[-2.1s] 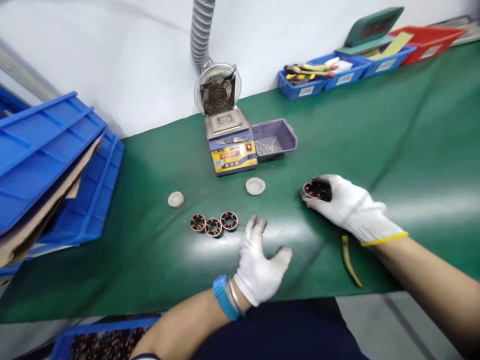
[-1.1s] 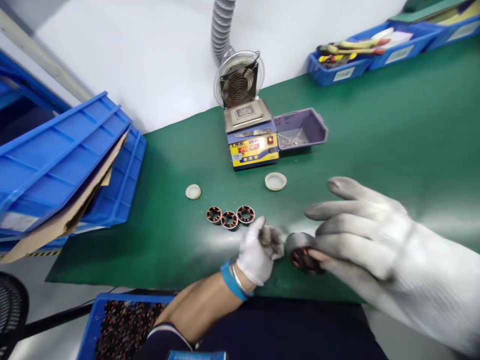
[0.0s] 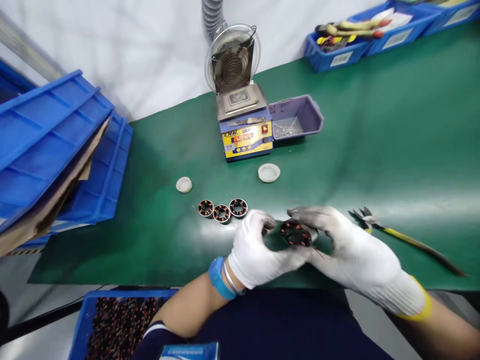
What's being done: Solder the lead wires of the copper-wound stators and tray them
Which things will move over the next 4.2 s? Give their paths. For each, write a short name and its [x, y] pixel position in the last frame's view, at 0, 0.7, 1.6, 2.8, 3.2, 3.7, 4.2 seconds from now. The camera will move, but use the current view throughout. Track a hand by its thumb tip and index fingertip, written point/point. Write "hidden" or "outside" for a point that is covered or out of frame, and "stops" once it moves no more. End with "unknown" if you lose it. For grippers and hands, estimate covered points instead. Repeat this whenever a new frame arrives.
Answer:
copper-wound stator: [296, 235] [313, 241] [319, 242] [295, 230] [301, 232] [306, 232] [307, 240]
right hand: [301, 234]/[294, 219] [310, 240]/[308, 225] [314, 243]/[314, 228] [288, 242]/[294, 206] [301, 239]/[295, 213] [300, 239]/[297, 214] [300, 250]/[292, 222]

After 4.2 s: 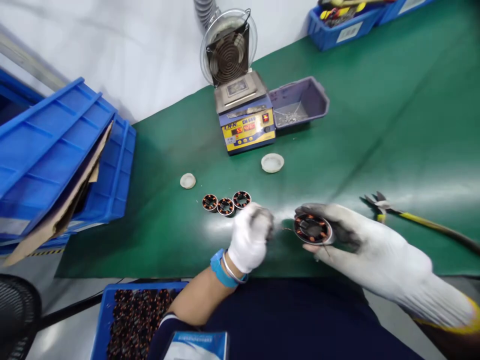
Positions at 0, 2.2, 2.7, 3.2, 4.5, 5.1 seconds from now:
copper-wound stator: [313, 229] hidden [280, 148] hidden [251, 101] [300, 203]
left hand: [279, 209]/[269, 226] [334, 258]/[303, 257] [335, 259]/[306, 249] [317, 245]/[292, 228] [280, 208]/[290, 217] [273, 215]/[280, 225]

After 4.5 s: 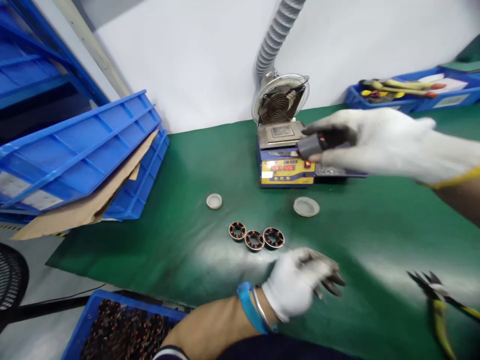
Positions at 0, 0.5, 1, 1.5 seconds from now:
copper-wound stator: [311, 146] [364, 263] [372, 277] [380, 289]
left hand: [332, 261]/[335, 272] [333, 268]/[327, 280] [333, 277]/[329, 284] [321, 247]/[331, 286]
right hand: [314, 164]/[312, 136] [395, 282]/[355, 265] unknown

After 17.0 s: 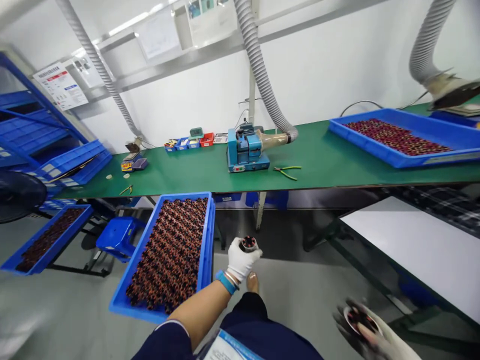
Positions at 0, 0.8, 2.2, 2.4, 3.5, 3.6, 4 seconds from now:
copper-wound stator with silver rim: [248, 244] [256, 173] stops
dark copper-wound stator: hidden [282, 155] [258, 149] [259, 146] [195, 169] stops
left hand: [259, 249]/[250, 243] [257, 181]/[250, 176] [244, 171]/[230, 164] [243, 170]/[228, 164] [204, 170]/[197, 169] [206, 169]/[198, 169] [263, 176]/[259, 173]

